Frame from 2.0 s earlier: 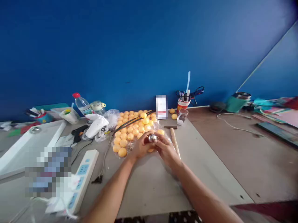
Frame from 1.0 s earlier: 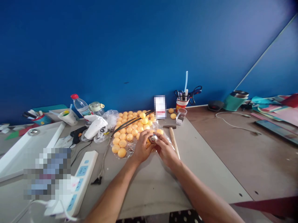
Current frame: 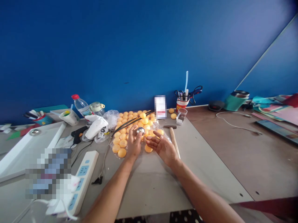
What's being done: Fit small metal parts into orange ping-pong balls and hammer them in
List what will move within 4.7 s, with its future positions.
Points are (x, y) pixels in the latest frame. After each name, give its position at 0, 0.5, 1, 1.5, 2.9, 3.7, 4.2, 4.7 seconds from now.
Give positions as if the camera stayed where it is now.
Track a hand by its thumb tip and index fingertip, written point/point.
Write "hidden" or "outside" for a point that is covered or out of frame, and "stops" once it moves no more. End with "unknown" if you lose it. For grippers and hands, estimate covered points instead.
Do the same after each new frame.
left hand: (141, 131)/(138, 126) (133, 128)/(137, 127) (138, 130)/(136, 127) (138, 130)/(135, 126) (115, 105)/(114, 102) (147, 149)/(146, 151) (150, 149)/(149, 142) (146, 150)/(150, 144)
right hand: (160, 136)/(154, 132) (160, 137)/(154, 134) (158, 139)/(153, 135) (158, 139)/(152, 135) (158, 139)/(152, 136) (167, 134)/(160, 132) (167, 134)/(160, 132) (164, 135)/(157, 133)

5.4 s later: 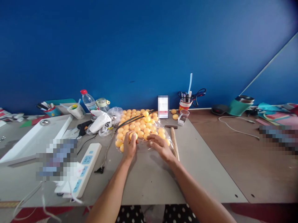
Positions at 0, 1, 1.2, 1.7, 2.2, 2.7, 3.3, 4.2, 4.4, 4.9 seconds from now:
orange ping-pong ball: (134, 136) (139, 139) (141, 139) (142, 139) (142, 138) (143, 138) (145, 138) stops
left hand: (133, 133)/(135, 133) (138, 135)/(140, 137) (140, 137)/(142, 137) (141, 138)/(142, 137) (142, 136)/(143, 134) (144, 138)/(144, 134) (144, 138)/(144, 132) (144, 137)/(146, 135) (147, 140)/(147, 135) (147, 140)/(146, 135)

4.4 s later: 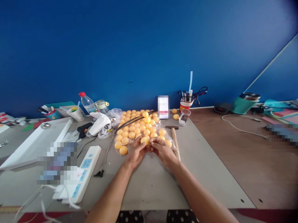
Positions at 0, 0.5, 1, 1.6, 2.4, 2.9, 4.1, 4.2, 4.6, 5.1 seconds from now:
left hand: (146, 142)/(146, 137) (146, 142)/(145, 138) (146, 142)/(146, 138) (141, 138)/(143, 134) (144, 140)/(144, 135) (144, 142)/(145, 136) (147, 143)/(144, 136) stops

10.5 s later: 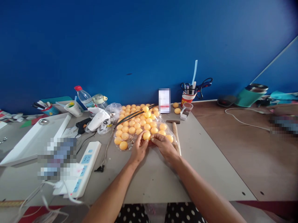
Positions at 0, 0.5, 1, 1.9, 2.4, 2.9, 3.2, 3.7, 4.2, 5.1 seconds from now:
left hand: (148, 139)/(147, 132) (148, 139)/(146, 132) (148, 139)/(146, 132) (147, 139)/(145, 132) (147, 140)/(145, 132) (147, 140)/(145, 133) (148, 140)/(145, 133) (149, 140)/(147, 133) (146, 136)/(145, 132) (142, 134)/(141, 129)
right hand: (150, 139)/(152, 140) (149, 139)/(151, 140) (149, 139)/(151, 140) (149, 138)/(151, 140) (149, 139)/(151, 140) (149, 139)/(151, 141) (149, 139)/(151, 140) (150, 139)/(153, 138) (157, 133)/(158, 132) (176, 131)/(175, 129)

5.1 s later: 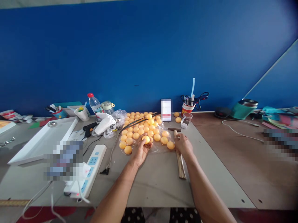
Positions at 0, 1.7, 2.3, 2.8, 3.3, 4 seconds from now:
wooden-handled hammer: (178, 149) (159, 142) (159, 144) (158, 144) (157, 146) (159, 144)
left hand: (147, 138)/(146, 134) (151, 143)/(147, 139) (151, 144)/(147, 139) unknown
right hand: (178, 138)/(177, 136) (162, 148)/(156, 139) (161, 147)/(155, 139) (161, 150)/(154, 141) stops

